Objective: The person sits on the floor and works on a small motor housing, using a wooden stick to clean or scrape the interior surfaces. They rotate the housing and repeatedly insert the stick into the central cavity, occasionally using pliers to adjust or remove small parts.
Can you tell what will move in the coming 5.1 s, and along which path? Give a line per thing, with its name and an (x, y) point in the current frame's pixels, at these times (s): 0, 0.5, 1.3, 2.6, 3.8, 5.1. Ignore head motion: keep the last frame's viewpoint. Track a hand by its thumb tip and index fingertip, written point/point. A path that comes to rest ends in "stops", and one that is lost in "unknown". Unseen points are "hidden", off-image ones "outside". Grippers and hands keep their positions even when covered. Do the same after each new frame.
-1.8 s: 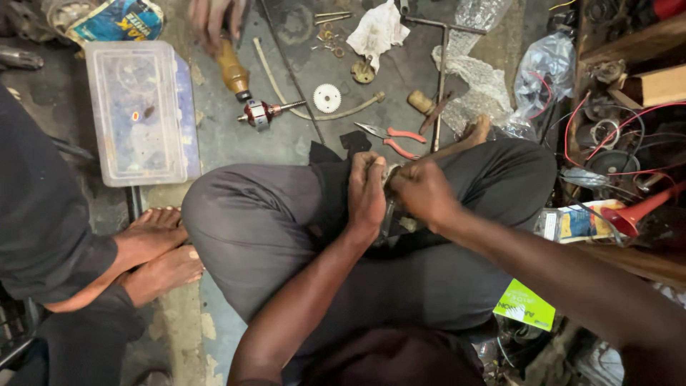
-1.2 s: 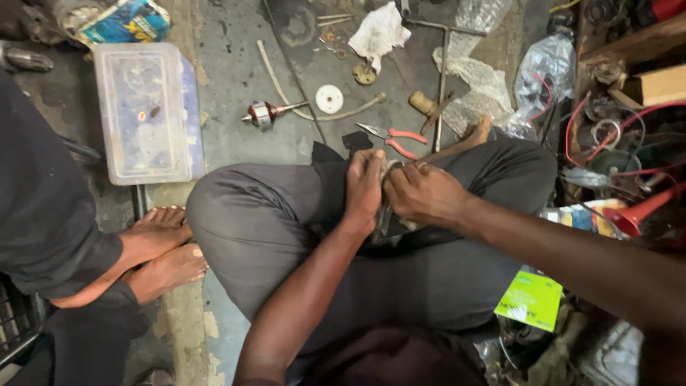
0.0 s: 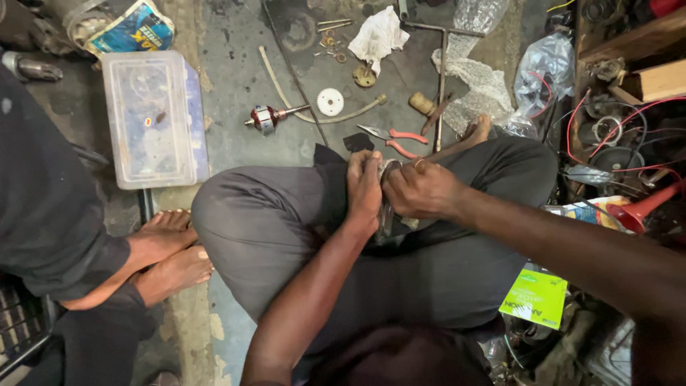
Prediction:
left hand: (375, 156)/(376, 157) (377, 158)/(377, 156) (380, 158)/(379, 156) (380, 160)/(377, 158) (406, 190)/(398, 153) (392, 182)/(378, 154)
right hand: (398, 189)/(402, 181) (389, 184)/(392, 177) (392, 184)/(399, 178) (405, 197)/(406, 188) (415, 179)/(418, 183) (406, 179)/(408, 179)

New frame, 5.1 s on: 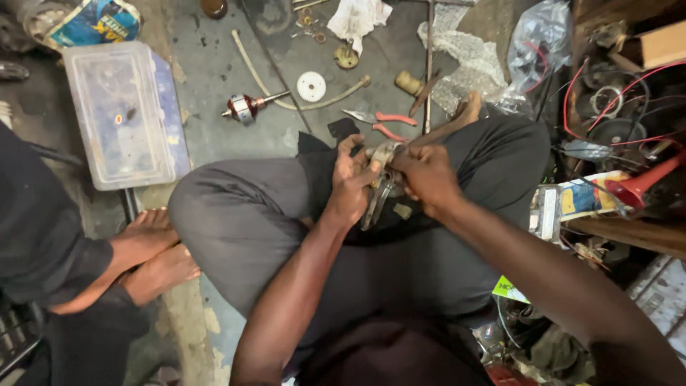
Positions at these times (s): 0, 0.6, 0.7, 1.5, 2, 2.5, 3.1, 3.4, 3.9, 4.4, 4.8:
right hand: (392, 162)/(395, 162) (410, 176)/(402, 161) (407, 178)/(400, 163) (394, 178)/(407, 165) (404, 177)/(406, 173) (397, 166)/(401, 169) (408, 182)/(407, 172) (398, 161)/(401, 170) (409, 178)/(408, 156) (403, 176)/(405, 168) (398, 169)/(400, 165)

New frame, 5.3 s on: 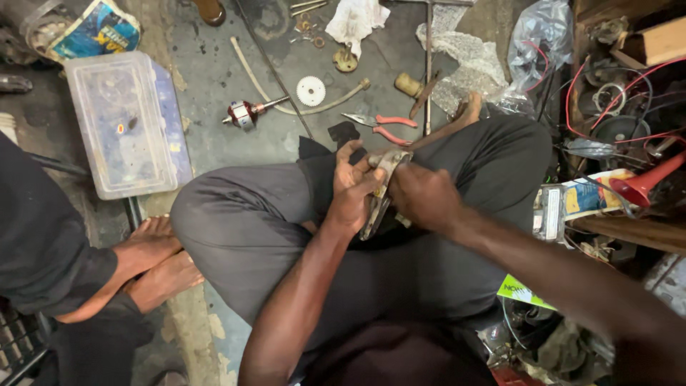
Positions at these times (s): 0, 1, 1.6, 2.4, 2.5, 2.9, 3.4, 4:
left hand: (381, 174)/(361, 141) (372, 164)/(365, 136) (372, 168)/(366, 137) (376, 164)/(365, 142) (374, 164)/(365, 143) (376, 164)/(365, 143) (372, 169)/(377, 154) (371, 164)/(379, 153)

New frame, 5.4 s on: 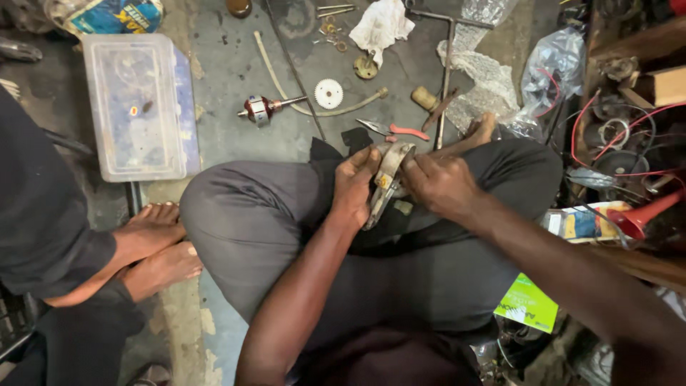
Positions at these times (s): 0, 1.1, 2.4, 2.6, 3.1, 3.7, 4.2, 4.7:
gray metal motor housing: (388, 178) (392, 181) (394, 187) (393, 186) (414, 174) (412, 171) (417, 170) (408, 167)
left hand: (378, 153)/(389, 148) (383, 155)/(392, 153) (385, 161)/(397, 164) (385, 161)/(397, 165) (399, 153)/(409, 143) (406, 138)/(414, 137) (406, 143)/(416, 137) (398, 136)/(408, 136)
right hand: (411, 177)/(411, 165) (412, 177)/(417, 170) (429, 179)/(431, 172) (412, 186)/(419, 175) (432, 162)/(428, 179) (440, 168)/(450, 171) (438, 157)/(439, 163) (447, 163)/(444, 149)

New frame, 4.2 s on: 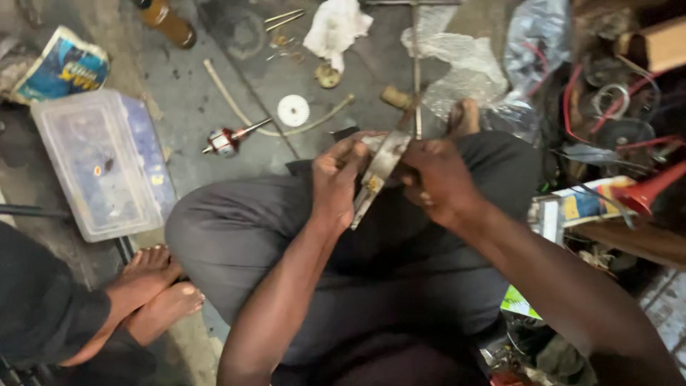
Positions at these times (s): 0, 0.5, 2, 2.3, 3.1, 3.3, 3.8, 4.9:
right hand: (399, 155)/(402, 160) (406, 160)/(399, 146) (393, 158)/(399, 164) (387, 155)/(394, 153) (397, 150)/(399, 156) (395, 167)/(392, 149) (390, 155)/(398, 157) (389, 166)/(398, 157)

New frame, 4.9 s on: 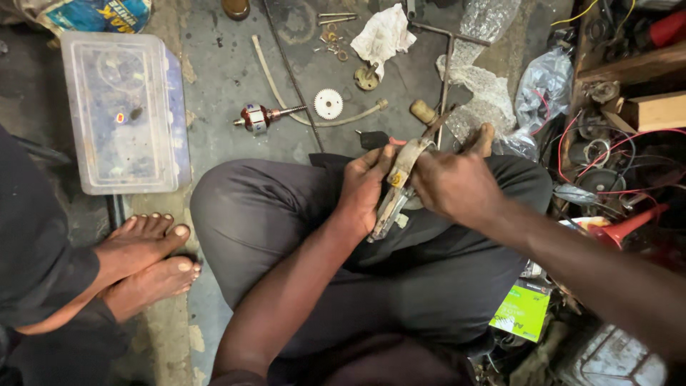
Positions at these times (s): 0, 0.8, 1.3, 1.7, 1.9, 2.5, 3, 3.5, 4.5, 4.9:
gray metal motor housing: (399, 181) (405, 184) (403, 188) (403, 185) (403, 182) (404, 185) (412, 182) (461, 230) (374, 146) (371, 140)
short brown stick: hidden hidden hidden hidden (423, 169) (433, 170) (441, 170) (419, 155) (377, 126) (375, 133)
left hand: (390, 149)/(403, 149) (390, 147)/(408, 149) (397, 157)/(410, 170) (391, 152)/(404, 152) (390, 147)/(403, 149) (397, 152)/(412, 167) (395, 153)/(403, 150) (444, 212)/(448, 197) (335, 123)/(350, 109) (326, 122)/(344, 104)
right hand: (420, 177)/(429, 170) (437, 184)/(436, 163) (447, 181)/(442, 168) (431, 181)/(434, 164) (429, 173)/(431, 150) (438, 174)/(446, 171) (428, 176)/(442, 163) (477, 226)/(467, 234) (395, 167)/(379, 132) (426, 146)/(434, 142)

